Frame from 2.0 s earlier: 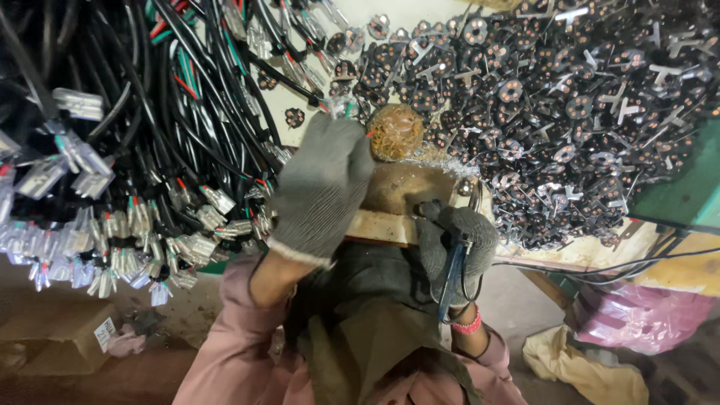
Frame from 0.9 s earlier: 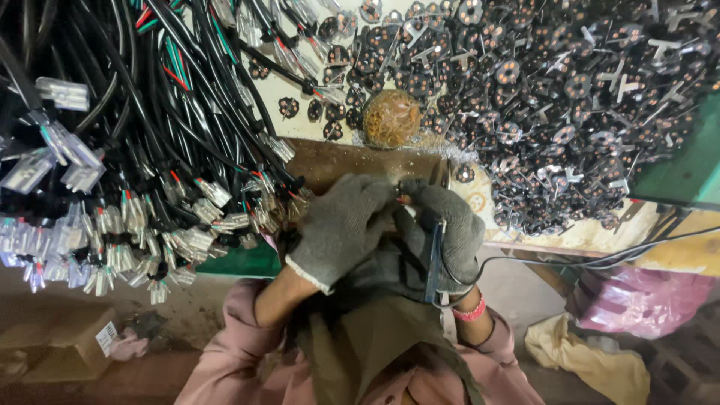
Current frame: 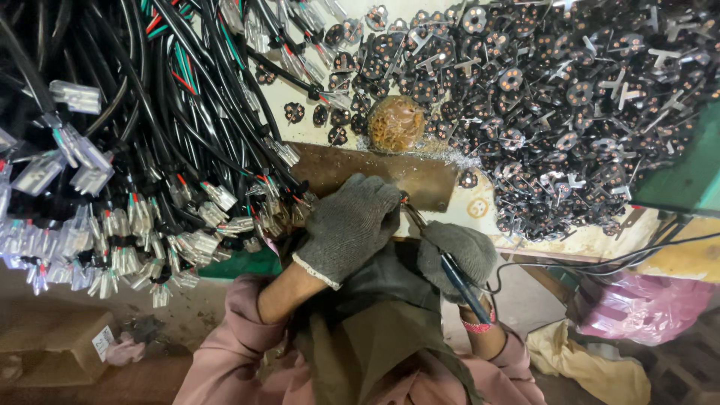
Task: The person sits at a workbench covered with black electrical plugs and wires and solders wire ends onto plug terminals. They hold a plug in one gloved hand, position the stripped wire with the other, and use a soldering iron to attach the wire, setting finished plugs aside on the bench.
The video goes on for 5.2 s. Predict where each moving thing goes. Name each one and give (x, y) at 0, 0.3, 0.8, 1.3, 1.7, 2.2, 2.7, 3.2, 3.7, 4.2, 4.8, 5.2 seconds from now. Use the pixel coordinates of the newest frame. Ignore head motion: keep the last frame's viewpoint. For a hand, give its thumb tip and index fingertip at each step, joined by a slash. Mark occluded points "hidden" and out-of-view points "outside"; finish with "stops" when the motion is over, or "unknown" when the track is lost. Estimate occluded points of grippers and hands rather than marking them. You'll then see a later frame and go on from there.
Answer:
blue-handled soldering iron: (448, 263) (444, 268) (449, 261) (442, 270) (448, 267) (445, 265) (496, 273) (472, 222) (436, 234) (463, 240) (490, 225) (478, 230)
black cable with terminal disc attached: (399, 199) (399, 200) (401, 199) (401, 202) (404, 201) (401, 198) (377, 196) (385, 190) (384, 192) (398, 196) (447, 203) hidden
black cable with red and green wires: (281, 72) (281, 72) (281, 72) (281, 72) (281, 72) (281, 72) (281, 72) (281, 72) (281, 72) (281, 72) (281, 72) (347, 148)
left hand: (394, 211)/(390, 202) (398, 205)/(388, 207) (397, 209)/(392, 203) (398, 214)/(393, 206) (397, 215)/(394, 204) (395, 213)/(389, 205) (383, 198)/(374, 199) (380, 193)/(375, 193) (380, 197)/(372, 200) (393, 205)/(387, 200) (414, 215)/(421, 194) (340, 80)/(337, 52)
right hand: (423, 252)/(433, 230) (417, 255)/(426, 233) (418, 248)/(432, 231) (413, 252)/(427, 236) (416, 244)/(427, 231) (415, 258)/(427, 233) (469, 233)/(466, 224) (451, 187)/(461, 175) (422, 202)/(420, 191) (452, 224)/(460, 203) (452, 196)/(476, 188) (453, 192)/(470, 186)

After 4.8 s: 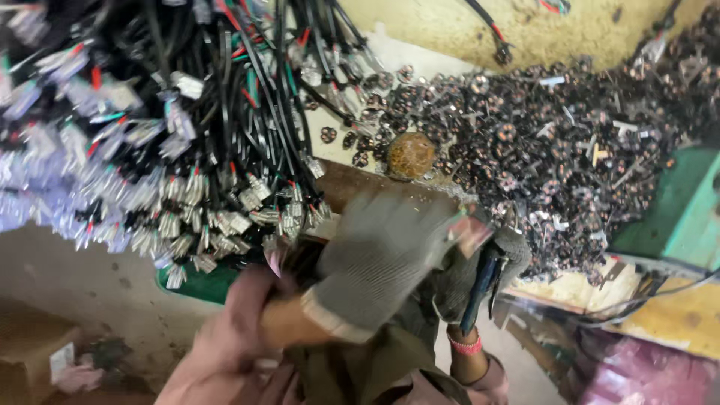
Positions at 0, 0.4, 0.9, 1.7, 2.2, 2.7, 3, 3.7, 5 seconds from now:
blue-handled soldering iron: (486, 268) (475, 270) (506, 273) (463, 282) (448, 290) (466, 283) (466, 285) (449, 262) (441, 297)
black cable with red and green wires: (322, 101) (366, 170) (417, 248) (392, 246) (398, 241) (404, 253) (410, 253) (378, 191) (398, 218)
round black terminal disc: (423, 203) (423, 203) (423, 203) (423, 203) (423, 203) (423, 203) (423, 203) (423, 203) (404, 218)
left hand: (420, 238)/(428, 221) (371, 123)/(372, 101) (360, 276)/(367, 244) (392, 261)/(395, 244) (392, 256)/(394, 254) (394, 258)/(396, 248) (396, 259)/(398, 253) (394, 198)/(382, 197) (394, 231)/(384, 228)
right hand: (453, 238)/(475, 233) (455, 233)/(470, 229) (480, 239)/(472, 229) (419, 262)/(435, 246) (404, 267)/(443, 251) (416, 271)/(453, 246) (417, 273)/(458, 251) (421, 233)/(451, 229) (421, 280)/(431, 267)

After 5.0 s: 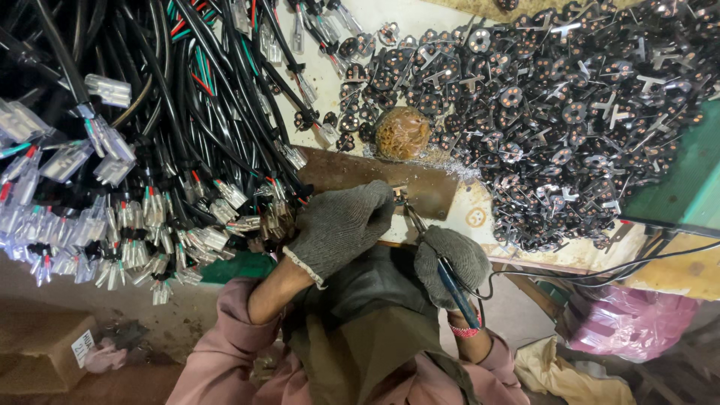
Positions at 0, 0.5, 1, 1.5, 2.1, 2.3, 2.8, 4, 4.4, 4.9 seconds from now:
blue-handled soldering iron: (443, 268) (435, 270) (439, 265) (442, 268) (441, 268) (441, 270) (442, 266) (436, 270) (503, 303) (468, 257)
left hand: (389, 209)/(379, 205) (395, 207)/(385, 206) (390, 213)/(388, 206) (391, 212)/(387, 208) (391, 217)/(392, 204) (390, 216)/(393, 202) (391, 219)/(393, 206) (390, 220)/(393, 201) (385, 214)/(385, 207) (392, 213)/(389, 209)
right hand: (421, 252)/(430, 238) (410, 252)/(423, 238) (416, 250)/(427, 236) (415, 256)/(427, 240) (417, 253)/(427, 240) (418, 254)/(427, 241) (411, 249)/(421, 237) (416, 248)/(424, 237) (483, 250)/(484, 250) (447, 230)/(455, 226)

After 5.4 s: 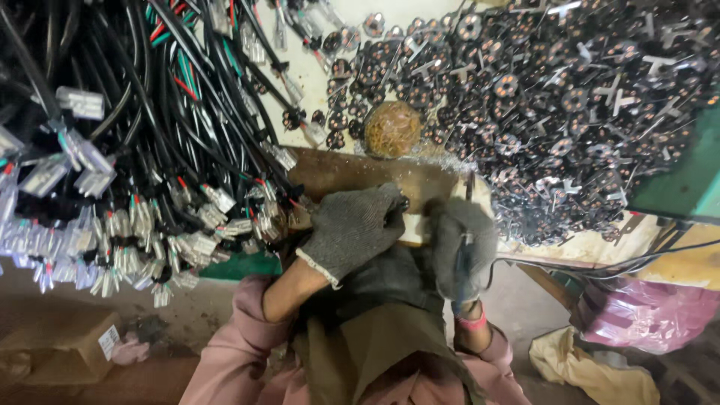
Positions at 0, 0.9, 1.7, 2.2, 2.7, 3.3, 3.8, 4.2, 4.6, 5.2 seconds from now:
blue-handled soldering iron: (466, 245) (435, 251) (460, 248) (455, 254) (457, 238) (464, 246) (445, 249) (445, 244) stops
black cable with red and green wires: (399, 205) (389, 208) (397, 221) (395, 216) (394, 211) (346, 147) (380, 209) (397, 210) (402, 220) (402, 208)
round black terminal disc: (403, 202) (394, 200) (394, 198) (386, 187) (391, 188) (324, 122) (373, 181) (402, 201) stops
left hand: (399, 215)/(393, 207) (384, 220)/(382, 204) (390, 230)/(391, 220) (385, 222)/(383, 212) (384, 221)/(384, 211) (350, 170)/(347, 162) (379, 214)/(373, 207) (381, 220)/(389, 201) (393, 226)/(394, 214) (395, 214)/(392, 201)
right hand: (439, 223)/(457, 216) (397, 231)/(411, 211) (415, 245)/(428, 219) (413, 233)/(444, 215) (409, 226)/(422, 207) (431, 216)/(453, 210) (411, 216)/(425, 202) (410, 215)/(430, 200) (404, 225)/(425, 202) (413, 226)/(428, 203)

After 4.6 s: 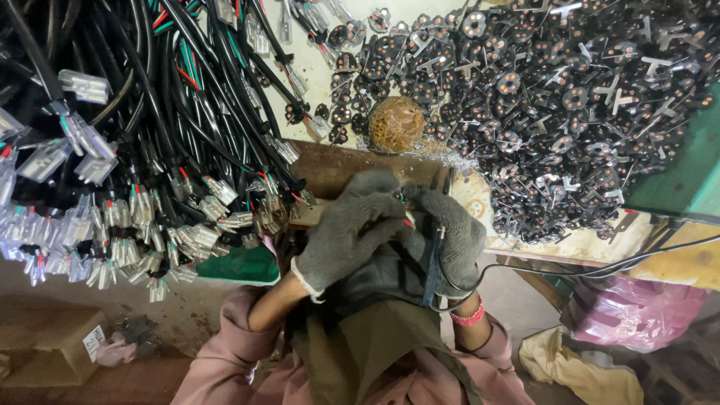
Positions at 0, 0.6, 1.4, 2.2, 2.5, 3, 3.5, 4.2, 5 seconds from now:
blue-handled soldering iron: (436, 242) (441, 241) (436, 269) (443, 269) (440, 267) (443, 267) (440, 267) (442, 262) (442, 268)
black cable with red and green wires: (402, 217) (401, 205) stops
right hand: (403, 223)/(424, 200) (412, 224)/(427, 201) (414, 244)/(423, 238) (417, 250)/(427, 235) (416, 250)/(427, 236) (419, 250)/(430, 234) (417, 250)/(428, 235) (414, 245)/(426, 232) (420, 254)/(431, 238)

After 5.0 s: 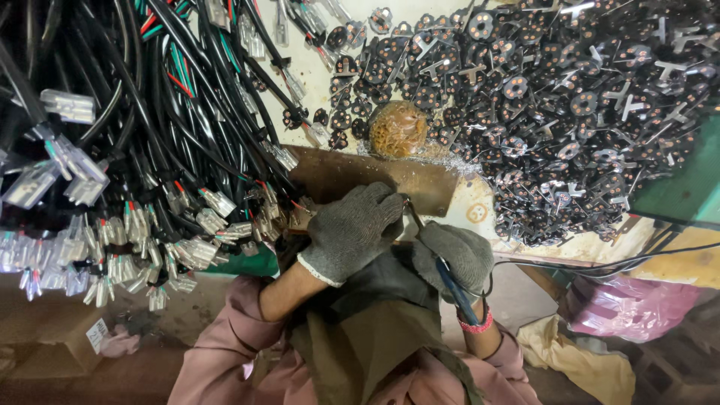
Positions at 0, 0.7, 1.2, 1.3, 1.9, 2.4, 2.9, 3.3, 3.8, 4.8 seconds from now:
blue-handled soldering iron: (442, 268) (486, 236) (470, 194) (447, 229) (466, 229) (502, 288) (463, 231) (485, 238) (474, 236) (499, 261)
black cable with red and green wires: (404, 202) (384, 194) (386, 190) (386, 193) (386, 190) (385, 192) (409, 200) (414, 238) hidden hidden
black cable with red and green wires: (268, 82) (268, 82) (268, 82) (268, 82) (268, 82) (268, 82) (268, 82) (268, 82) (316, 140) (390, 227)
round black terminal disc: (406, 199) (388, 192) (391, 188) (390, 190) (390, 188) (389, 190) (413, 198) hidden hidden hidden
round black terminal disc: hidden hidden hidden hidden (449, 172) (426, 177) stops
left hand: (393, 226)/(399, 204) (382, 203)/(380, 197) (386, 202)/(382, 197) (384, 200)/(381, 196) (383, 196)/(378, 196) (386, 200)/(382, 196) (404, 217)/(402, 202) (403, 256)/(401, 228) (321, 87)/(280, 55) (386, 231)/(384, 227)
right hand: (421, 253)/(432, 238) (445, 187)/(456, 181) (443, 160)/(441, 150) (431, 183)/(428, 175) (432, 194)/(448, 178) (462, 242)/(462, 227) (442, 208)/(446, 209) (445, 197)/(464, 187) (452, 190)/(467, 186) (443, 229)/(454, 221)

